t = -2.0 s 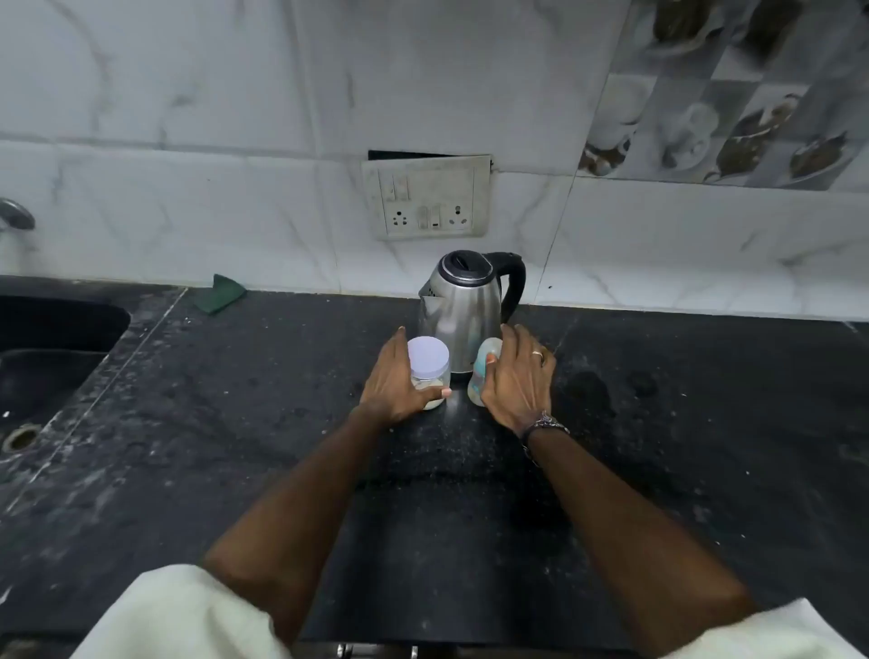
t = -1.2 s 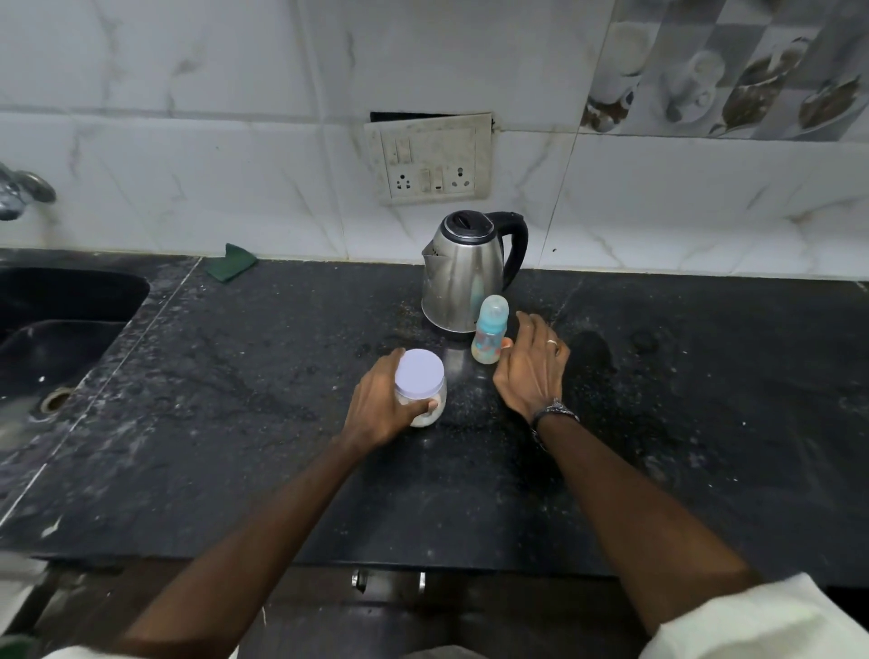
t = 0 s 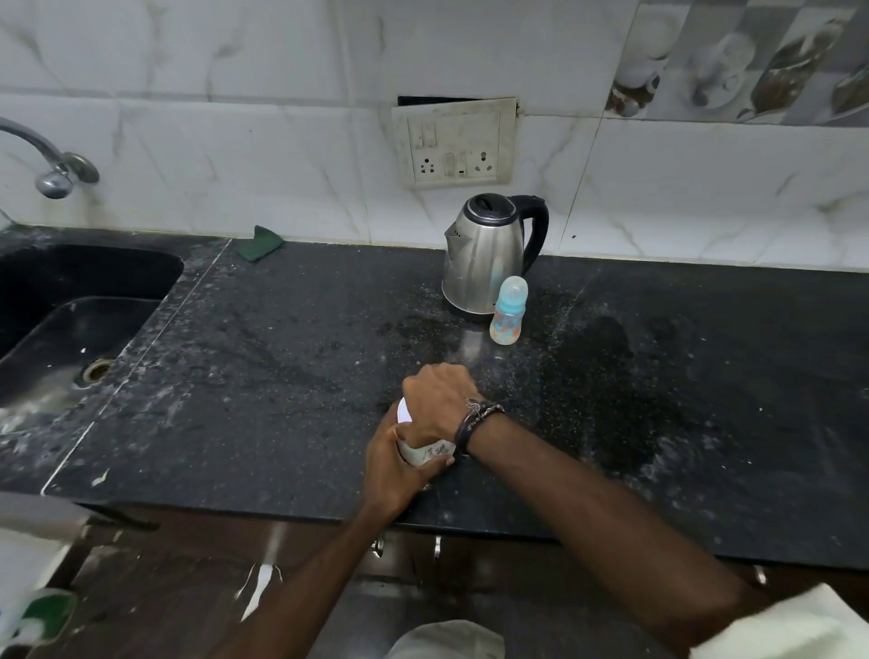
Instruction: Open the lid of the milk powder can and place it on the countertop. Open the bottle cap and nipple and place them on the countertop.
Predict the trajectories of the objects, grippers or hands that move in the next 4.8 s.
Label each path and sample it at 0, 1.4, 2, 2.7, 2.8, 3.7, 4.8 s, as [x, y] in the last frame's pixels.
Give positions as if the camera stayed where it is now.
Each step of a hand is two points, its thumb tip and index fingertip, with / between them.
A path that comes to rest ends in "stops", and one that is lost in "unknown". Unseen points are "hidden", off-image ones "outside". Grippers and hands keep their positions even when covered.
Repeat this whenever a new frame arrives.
lavender jar lid: [407, 410] hidden [451, 410] [477, 462] stops
baby bottle body: [505, 327] [505, 327] [505, 327] [505, 327] [505, 327] [504, 326] [540, 426]
clear bottle cap: [513, 289] [513, 289] [513, 289] [513, 289] [513, 289] [511, 289] [556, 391]
blue ring with nipple: [511, 306] [511, 306] [511, 306] [511, 306] [511, 306] [506, 305] [546, 406]
left hand: [454, 458]/[419, 418] [449, 460]/[418, 426] [453, 462]/[416, 404] [455, 461]/[418, 406] [454, 461]/[417, 405] [455, 464]/[419, 407] [459, 482]/[405, 399]
right hand: [395, 426]/[416, 394] [377, 413]/[420, 388] [455, 441]/[438, 396] [481, 487]/[486, 471] [480, 493]/[484, 472] [504, 304]/[524, 270] [550, 407]/[554, 367]

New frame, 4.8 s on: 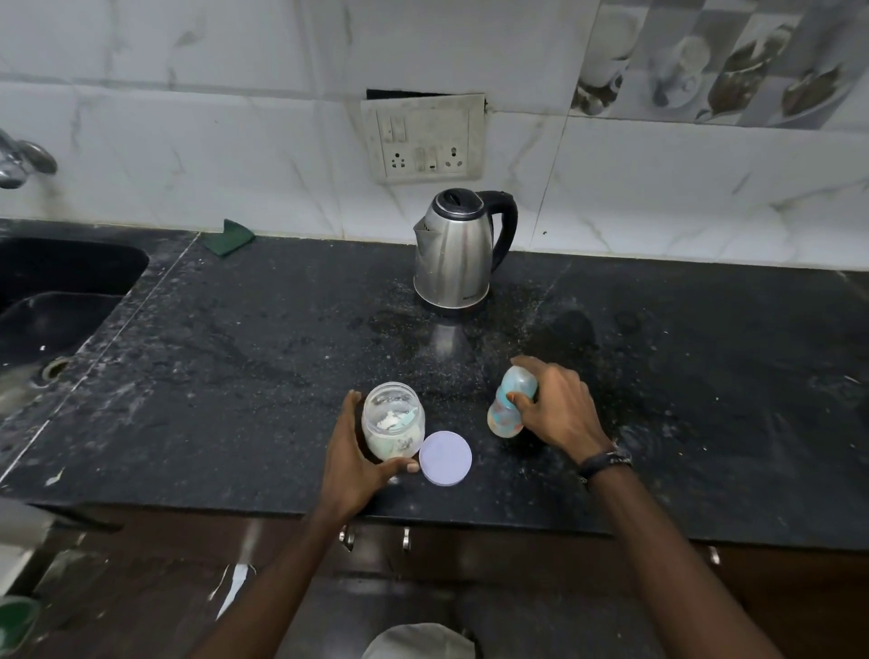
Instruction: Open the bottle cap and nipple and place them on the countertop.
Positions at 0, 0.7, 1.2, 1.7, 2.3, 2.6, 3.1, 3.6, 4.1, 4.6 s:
baby bottle body: [506, 417] [505, 447] [506, 438] [501, 440] stops
clear bottle cap: [520, 382] [520, 414] [520, 413] [521, 408] [549, 396] [563, 389] [573, 443] [579, 440] [586, 437] [586, 437]
blue ring with nipple: [511, 397] [510, 427] [511, 426] [507, 428] [504, 425] [514, 423] [514, 423] [514, 423] [508, 413] [512, 416]
left hand: [423, 472]/[370, 392] [517, 470]/[465, 393] [530, 452]/[512, 413] [529, 447]/[514, 421] [526, 447]/[513, 425] [526, 450]/[513, 408] [526, 449]/[511, 406] [525, 448]/[511, 412] [521, 448]/[510, 432] [522, 439]/[512, 419]
right hand: [512, 397]/[517, 358] [506, 433]/[512, 391] [506, 435]/[510, 396] [490, 398]/[516, 403] [507, 418]/[507, 399] [549, 407]/[548, 355] [560, 463]/[584, 414] [524, 388]/[544, 397] [496, 405]/[522, 405] [494, 423]/[525, 413]

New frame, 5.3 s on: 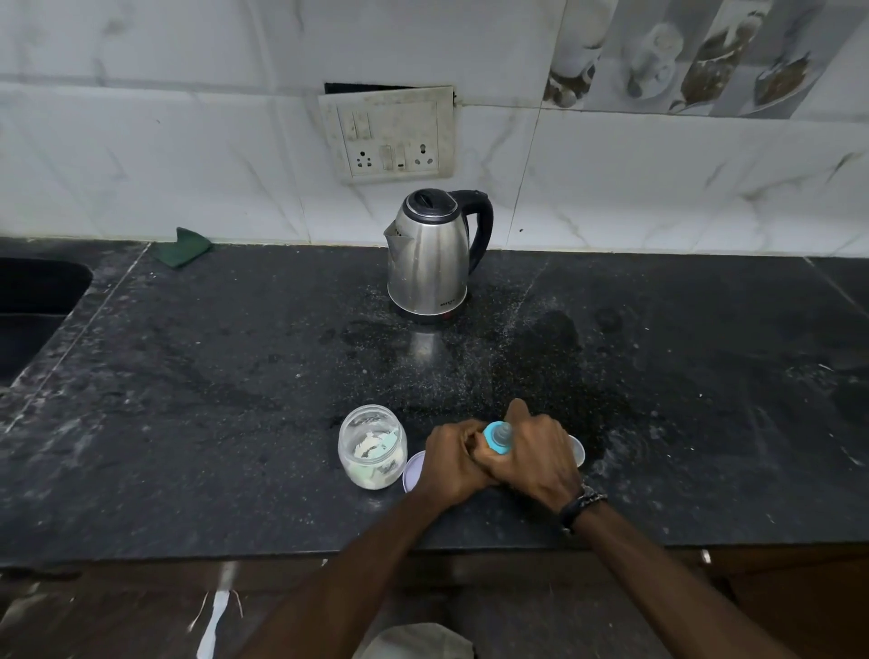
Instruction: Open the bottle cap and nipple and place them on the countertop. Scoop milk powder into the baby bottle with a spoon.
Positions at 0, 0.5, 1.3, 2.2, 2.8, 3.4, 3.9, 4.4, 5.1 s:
baby bottle body: hidden hidden hidden hidden [489, 457] [495, 452] [494, 452] [496, 455] [470, 492]
blue ring with nipple: [500, 436] [498, 437] [496, 436] [493, 434] [497, 443] [546, 467] [526, 480] [529, 479] [521, 491]
left hand: [510, 468]/[492, 448] [504, 461]/[487, 452] [500, 455]/[480, 455] [502, 475]/[488, 455] [508, 475]/[500, 441] [512, 476]/[501, 439] [508, 478]/[498, 439] [523, 492]/[492, 421] [415, 441]/[309, 377]
right hand: [474, 437]/[512, 424] [477, 439]/[504, 414] [475, 439]/[507, 431] [466, 435]/[496, 414] [500, 450]/[473, 429] [537, 481]/[539, 455] [533, 516]/[534, 492] [534, 502]/[539, 471] [417, 388]/[425, 392]

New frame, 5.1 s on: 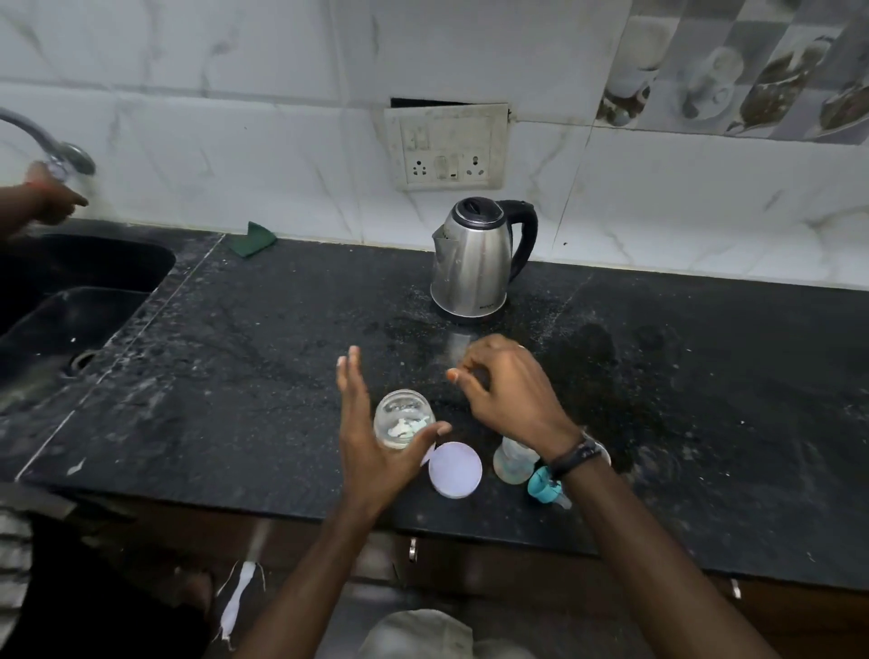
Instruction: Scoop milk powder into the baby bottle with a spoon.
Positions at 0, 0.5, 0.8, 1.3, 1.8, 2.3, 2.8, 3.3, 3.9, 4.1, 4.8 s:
left hand: [446, 420]/[357, 353] [434, 462]/[390, 400] [429, 453]/[395, 413] [428, 455]/[389, 399] [429, 453]/[391, 397] stops
right hand: [452, 373]/[458, 379] [400, 415]/[394, 400] [393, 398]/[400, 398] [405, 411]/[410, 406] [400, 410]/[413, 400] [401, 421]/[411, 415] [403, 413]/[430, 416] [429, 403]/[451, 416] [430, 407]/[454, 413] [430, 405]/[453, 412] [439, 406]/[457, 415]

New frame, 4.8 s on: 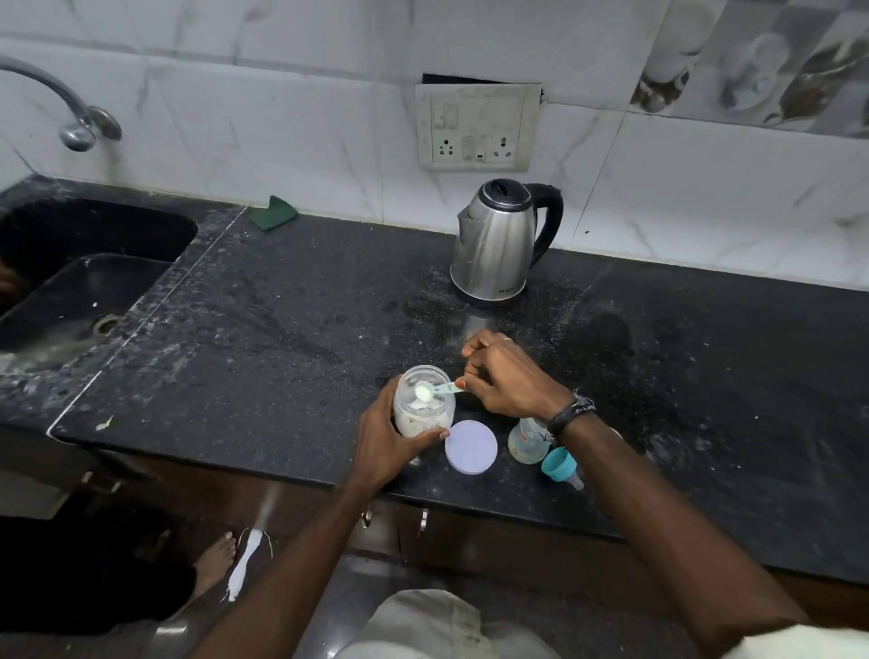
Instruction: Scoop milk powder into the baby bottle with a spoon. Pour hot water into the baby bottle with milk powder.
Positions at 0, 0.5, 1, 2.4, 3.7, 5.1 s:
baby bottle body: [530, 440] [530, 440] [530, 440] [542, 427] [537, 428] [528, 434]
small light-blue measuring scoop: [436, 390] [441, 388] [495, 364] [544, 412] [540, 411] [432, 396]
left hand: [448, 434]/[416, 378] [449, 435]/[421, 377] [458, 439]/[383, 356] [546, 450]/[523, 387] [549, 450]/[526, 391] [536, 464]/[519, 423]
right hand: [460, 383]/[478, 393] [465, 382]/[484, 392] [526, 364]/[529, 378] [549, 406]/[569, 403] [547, 407]/[564, 403] [418, 332]/[439, 348]

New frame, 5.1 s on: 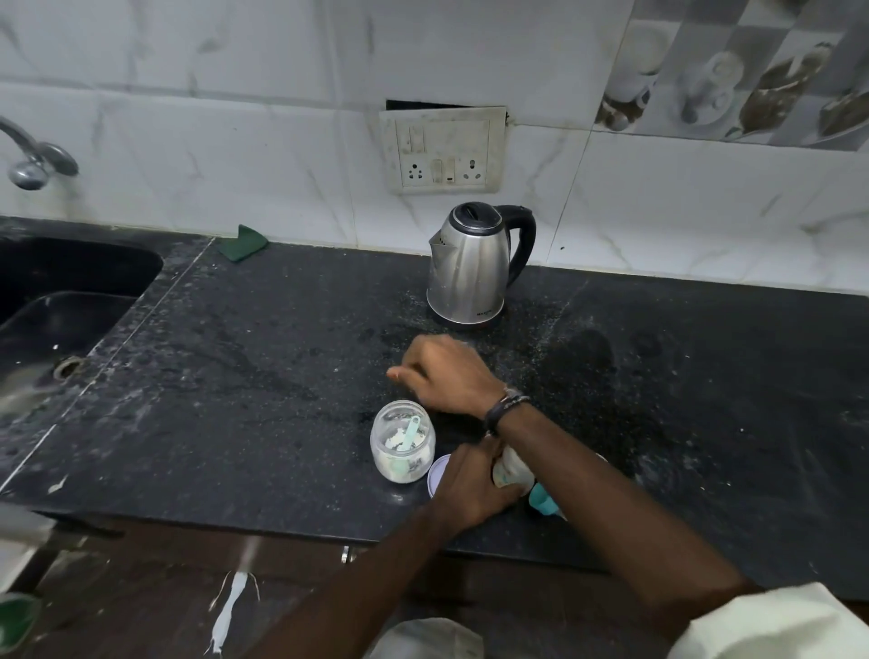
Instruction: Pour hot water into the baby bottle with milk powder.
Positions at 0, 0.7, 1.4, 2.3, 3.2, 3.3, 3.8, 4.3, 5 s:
steel electric kettle: [470, 264] [473, 262] [485, 271] [492, 292] [569, 328] [586, 334] [629, 377] [642, 387] [652, 400]
left hand: [523, 498]/[504, 453] [531, 480]/[505, 424] [528, 488]/[501, 426] [531, 492]/[502, 433] [519, 494]/[486, 430] [525, 493]/[491, 429] [537, 491]/[509, 431] [532, 490]/[517, 441] [530, 488]/[522, 439]
right hand: [390, 369]/[414, 383] [530, 213]/[522, 216] [514, 213]/[527, 245] [537, 243]/[535, 286] [649, 259]/[657, 295] [673, 259]/[680, 294] [706, 292]/[718, 329] [703, 295]/[738, 332] [684, 307]/[717, 333]

